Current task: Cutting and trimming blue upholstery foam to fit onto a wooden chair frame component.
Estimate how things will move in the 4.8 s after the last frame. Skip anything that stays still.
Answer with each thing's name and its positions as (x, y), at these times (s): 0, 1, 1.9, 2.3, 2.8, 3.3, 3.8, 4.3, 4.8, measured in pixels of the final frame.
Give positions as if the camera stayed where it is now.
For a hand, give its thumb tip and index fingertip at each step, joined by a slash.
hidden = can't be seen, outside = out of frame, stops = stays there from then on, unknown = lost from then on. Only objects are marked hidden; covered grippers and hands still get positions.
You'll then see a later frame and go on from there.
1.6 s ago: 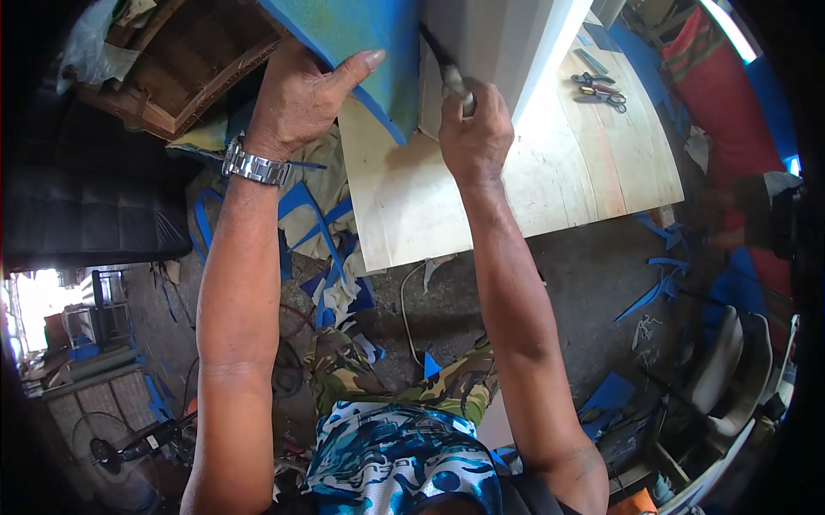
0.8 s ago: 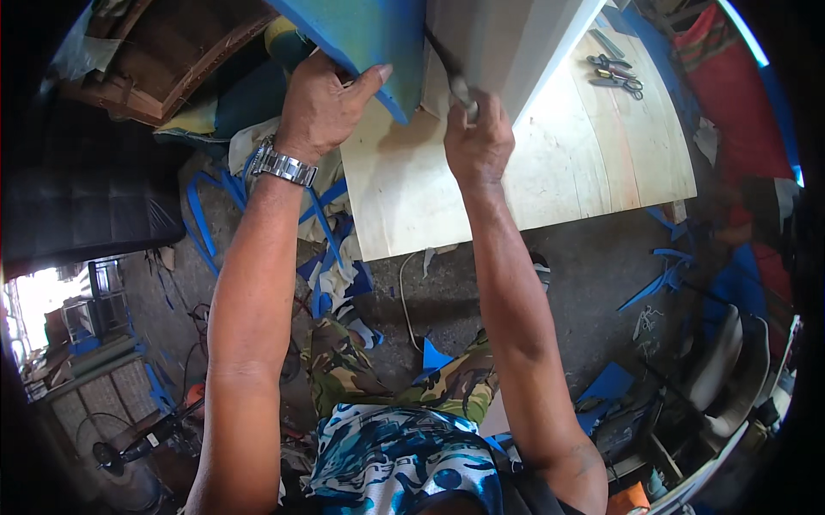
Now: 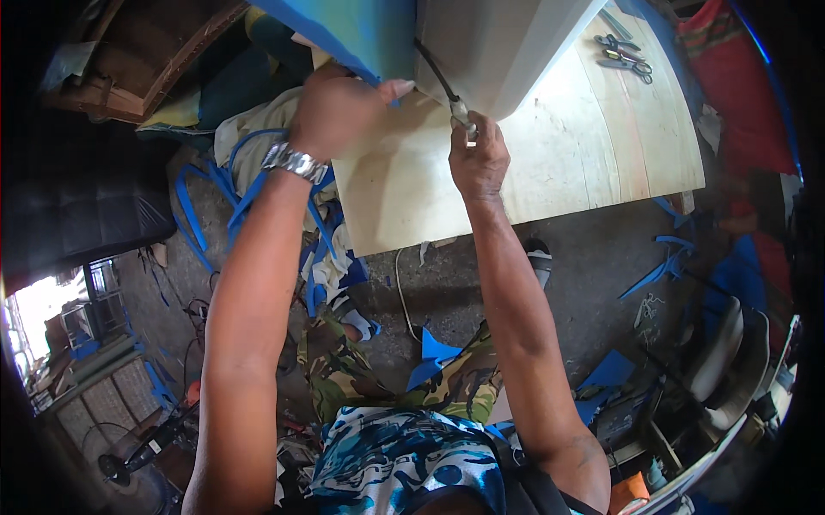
blue foam offcut: (355, 26) (353, 48) (356, 48) (351, 49) (345, 16) outside (206, 233) (278, 157) (278, 157)
knife with pale handle: (447, 90) (432, 83) (438, 99) (440, 102) (504, 191) (585, 338) (613, 158) (609, 129) (609, 129)
left hand: (404, 81)/(385, 74) (382, 81)/(364, 82) (376, 79)/(362, 80) (371, 80)/(359, 80) (290, 109)/(283, 100) (164, 24)/(174, 18) (207, 303)/(200, 296) (237, 4)/(267, 10) outside
right hand: (458, 125)/(470, 114) (437, 105)/(451, 94) (453, 128)/(461, 115) (458, 130)/(463, 121) (537, 233)/(544, 224) (576, 365)/(582, 365) (614, 189)/(604, 190) unknown

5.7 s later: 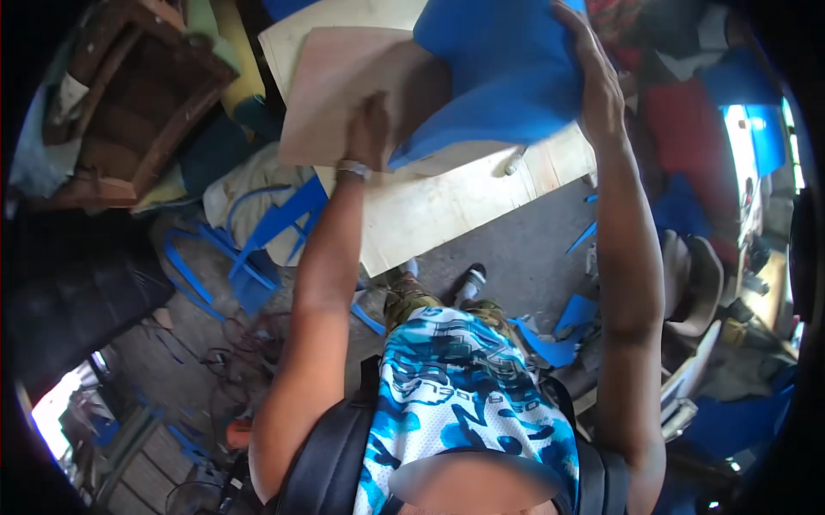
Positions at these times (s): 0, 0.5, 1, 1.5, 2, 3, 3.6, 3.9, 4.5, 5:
wooden chair shell with blue foam: (451, 90) (421, 86) (441, 88) (452, 66) (453, 24) (409, 47) (358, 77) (377, 98) (469, 205) (434, 174)
left hand: (372, 111)/(369, 95) (207, 95)/(253, 64) outside (501, 149)/(493, 43) (497, 139)/(486, 49) (477, 122)/(478, 53) (281, 188)/(210, 122) (327, 249)/(276, 211) (529, 374)/(489, 329) (527, 239)/(494, 203)
right hand: (588, 36)/(557, 9) (504, 110)/(487, 95) (519, 134)/(502, 118) (505, 185)/(504, 163) unknown

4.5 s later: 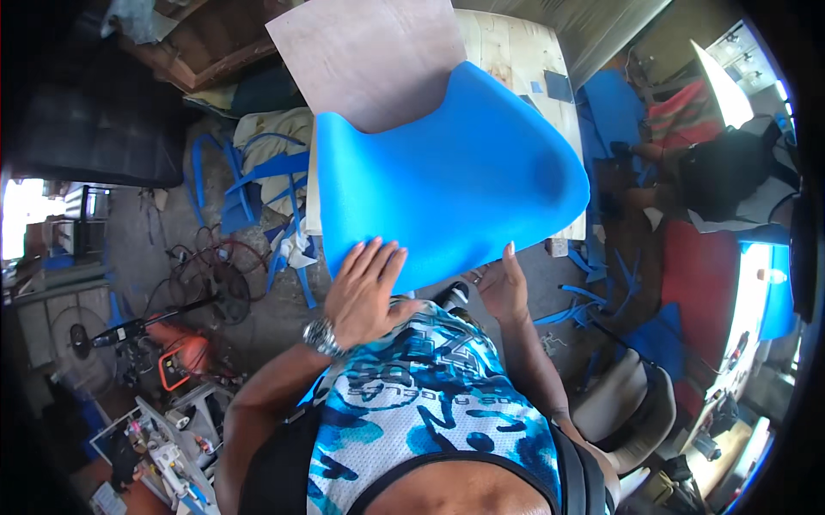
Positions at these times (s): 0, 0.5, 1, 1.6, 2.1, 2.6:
wooden chair shell with blue foam: (425, 161) (426, 156) (458, 170) (472, 185) (567, 228) (751, 342)
left hand: (422, 308)/(402, 249) (479, 233)/(463, 198) (427, 39)/outside (386, 31)/(369, 21) (371, 36)/(308, 46) unknown
right hand: (511, 245)/(480, 234) (523, 278)/(493, 266) (523, 290)/(509, 284) (527, 304)/(504, 298) (601, 332)/(584, 314) (697, 406)/(705, 387)

